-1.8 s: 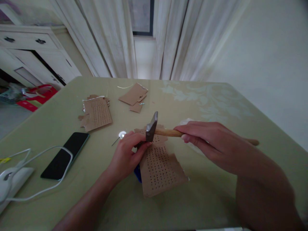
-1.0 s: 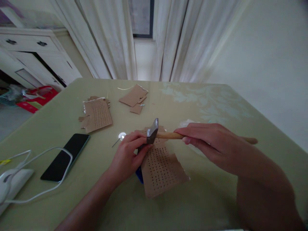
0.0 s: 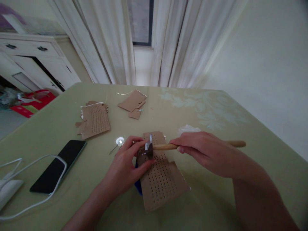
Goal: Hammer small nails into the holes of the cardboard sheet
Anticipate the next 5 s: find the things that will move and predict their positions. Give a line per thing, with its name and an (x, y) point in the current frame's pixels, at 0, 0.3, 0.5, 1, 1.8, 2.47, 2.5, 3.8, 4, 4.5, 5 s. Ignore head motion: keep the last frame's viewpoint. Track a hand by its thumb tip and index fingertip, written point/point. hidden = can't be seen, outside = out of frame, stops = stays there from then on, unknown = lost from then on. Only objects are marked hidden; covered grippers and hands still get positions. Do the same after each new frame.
hammer with wooden handle: (167, 147) (168, 144) (172, 140) (175, 137) (181, 134) (179, 138) (178, 138) (173, 141) (174, 138) (169, 146) (172, 142)
small metal nail: hidden hidden hidden (116, 147) (150, 147) (152, 146) (151, 146) (153, 150) (153, 148) hidden hidden
left hand: (152, 158)/(150, 145) (152, 158)/(148, 142) (148, 154)/(145, 138) (111, 147)/(111, 150) (148, 147)/(151, 148) (149, 147)/(152, 149) (149, 147)/(152, 149) (151, 150)/(153, 152) (152, 150)/(154, 151) (155, 154)/(152, 144) (146, 147)/(144, 137)
right hand: (179, 145)/(169, 145) (180, 143)/(170, 142) (183, 142)/(172, 140) (186, 138)/(176, 136) (194, 137)/(182, 132) (191, 141)/(178, 136) (191, 142)/(178, 136) (188, 142)/(174, 139) (188, 141)/(174, 138) (182, 147)/(172, 144) (184, 144)/(172, 140)

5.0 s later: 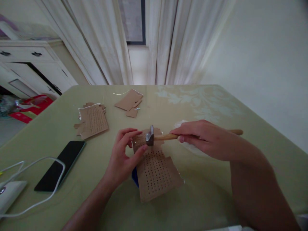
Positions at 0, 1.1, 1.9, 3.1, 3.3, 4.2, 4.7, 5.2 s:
hammer with wooden handle: (167, 137) (171, 131) (172, 130) (171, 130) (171, 132) (172, 131) (165, 139) (167, 137)
small metal nail: hidden (120, 148) (147, 140) (150, 142) (150, 143) (152, 144) hidden hidden
left hand: (143, 143)/(140, 134) (119, 149)/(116, 151) (145, 140)/(147, 141) (149, 143)/(151, 146) (149, 144)/(152, 145) (149, 146)/(151, 146) (153, 150)/(150, 139) (151, 147)/(148, 134)
right hand: (178, 138)/(167, 135) (183, 133)/(172, 129) (184, 131)/(173, 129) (185, 133)/(171, 131) (185, 133)/(172, 130) (185, 132)/(172, 129) (178, 139)/(168, 138) (177, 137)/(168, 136)

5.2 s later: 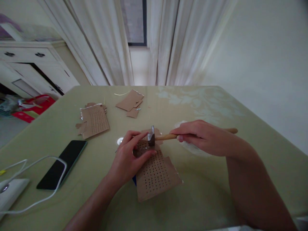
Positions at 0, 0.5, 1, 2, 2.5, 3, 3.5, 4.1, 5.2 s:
hammer with wooden handle: (167, 137) (170, 132) (176, 127) (176, 129) (176, 129) (175, 131) (172, 134) (173, 131) (177, 121)
small metal nail: hidden (120, 147) (148, 135) (153, 140) (153, 141) (154, 143) (154, 144) (155, 145) hidden
left hand: (151, 147)/(149, 134) (119, 147)/(118, 149) (146, 137)/(148, 138) (151, 141)/(154, 141) (150, 141)/(154, 142) (151, 142)/(154, 145) (152, 143)/(154, 147) (153, 146)/(154, 145) (133, 123)/(130, 118)
right hand: (177, 137)/(168, 136) (182, 133)/(172, 130) (189, 129)/(177, 125) (190, 130)/(176, 127) (190, 130)/(176, 127) (188, 133)/(175, 130) (186, 134)/(174, 133) (185, 133)/(173, 131) (183, 126)/(177, 125)

